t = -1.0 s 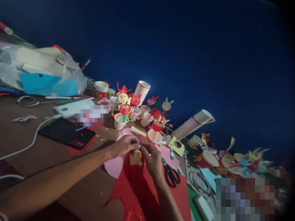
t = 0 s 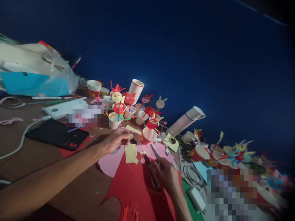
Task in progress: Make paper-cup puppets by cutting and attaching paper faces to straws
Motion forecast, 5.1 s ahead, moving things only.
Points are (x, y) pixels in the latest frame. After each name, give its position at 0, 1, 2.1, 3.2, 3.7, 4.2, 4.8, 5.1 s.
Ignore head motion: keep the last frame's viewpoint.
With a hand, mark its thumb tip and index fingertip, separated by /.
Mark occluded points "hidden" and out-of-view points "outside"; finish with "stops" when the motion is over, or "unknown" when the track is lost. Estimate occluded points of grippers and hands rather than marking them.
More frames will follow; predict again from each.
small yellow paper face cutout: (131, 137) (131, 134) (130, 134) (133, 130) (133, 139) hidden hidden hidden
black-handled scissors: (157, 153) (162, 162) (169, 165) (174, 169) (174, 170) (170, 171) (165, 170) (169, 175)
black and silver marker: (153, 173) (158, 176) stops
left hand: (132, 136)/(131, 135) (131, 135)/(131, 134) (131, 134)/(130, 135) (132, 131)/(131, 130) (132, 139)/(136, 137) (116, 129)/(118, 127) (122, 136)/(123, 138) (117, 135)/(120, 132)
right hand: (156, 162)/(155, 164) (157, 168)/(158, 173) (172, 171)/(169, 164) (178, 176)/(174, 168) (178, 179)/(173, 170) (176, 179)/(172, 172) (163, 167)/(160, 162) (128, 154)/(124, 150)

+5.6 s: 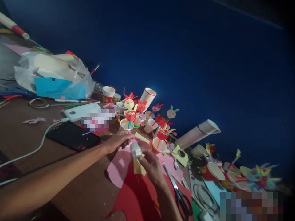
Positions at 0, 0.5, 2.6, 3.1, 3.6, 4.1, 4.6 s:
roll of clear tape: (136, 150) (153, 146) (157, 148) (156, 147) (156, 145) (155, 145) (154, 144)
left hand: (135, 135)/(134, 139) (154, 137)/(153, 142) (155, 145)/(155, 146) (152, 141)/(159, 144) (153, 138)/(159, 145) (152, 139)/(160, 145) (151, 138)/(158, 144)
right hand: (138, 156)/(138, 154) (155, 154)/(155, 151) (158, 154)/(158, 148) (161, 153)/(157, 151) (161, 153)/(159, 151) (160, 152)/(158, 150) (157, 153)/(156, 150)

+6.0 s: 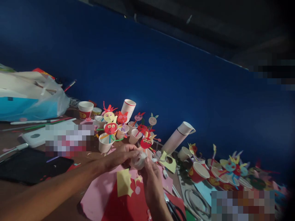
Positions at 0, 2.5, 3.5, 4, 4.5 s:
right hand: (145, 159)/(140, 166) (136, 163)/(134, 167) (138, 165)/(137, 165) (141, 164)/(139, 166) (138, 167)/(136, 165)

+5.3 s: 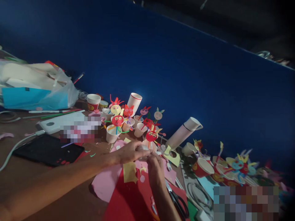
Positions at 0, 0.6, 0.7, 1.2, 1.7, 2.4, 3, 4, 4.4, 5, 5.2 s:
roll of clear tape: (144, 150) (142, 152) (143, 153) (144, 154) (145, 150) (144, 152) (143, 158) stops
left hand: (150, 151)/(144, 154) (145, 139)/(143, 159) (145, 141)/(142, 157) (148, 145)/(144, 155) (145, 139)/(147, 155) (140, 148)/(144, 152) (139, 156)/(147, 159) (141, 159)/(148, 161) (141, 161)/(146, 162) (141, 164)/(144, 165) (140, 160)/(145, 162)
right hand: (147, 155)/(144, 156) (144, 156)/(142, 157) (145, 155)/(143, 158) (146, 155)/(143, 158) (150, 154)/(145, 153) (144, 155)/(145, 151) (141, 160)/(141, 157) (140, 160)/(141, 159) (143, 162)/(141, 160) (138, 161)/(137, 162) (139, 160)/(138, 159)

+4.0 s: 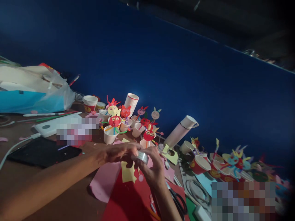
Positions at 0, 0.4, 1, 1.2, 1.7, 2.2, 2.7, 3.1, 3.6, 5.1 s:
left hand: (138, 158)/(145, 160) (138, 160)/(143, 161) (138, 163)/(141, 164) (136, 159)/(142, 161) (138, 160)/(144, 164) (138, 159)/(146, 163) (134, 160)/(143, 167) (141, 156)/(141, 167) (139, 157)/(140, 165) (147, 158)/(141, 163)
right hand: (137, 160)/(138, 158) (140, 161)/(138, 159) (136, 161)/(134, 161) (136, 159)/(135, 158) (138, 162)/(136, 161) (139, 161)/(138, 162) (138, 161)/(139, 166) (139, 161)/(138, 157) (145, 164)/(141, 160) (144, 161)/(145, 160)

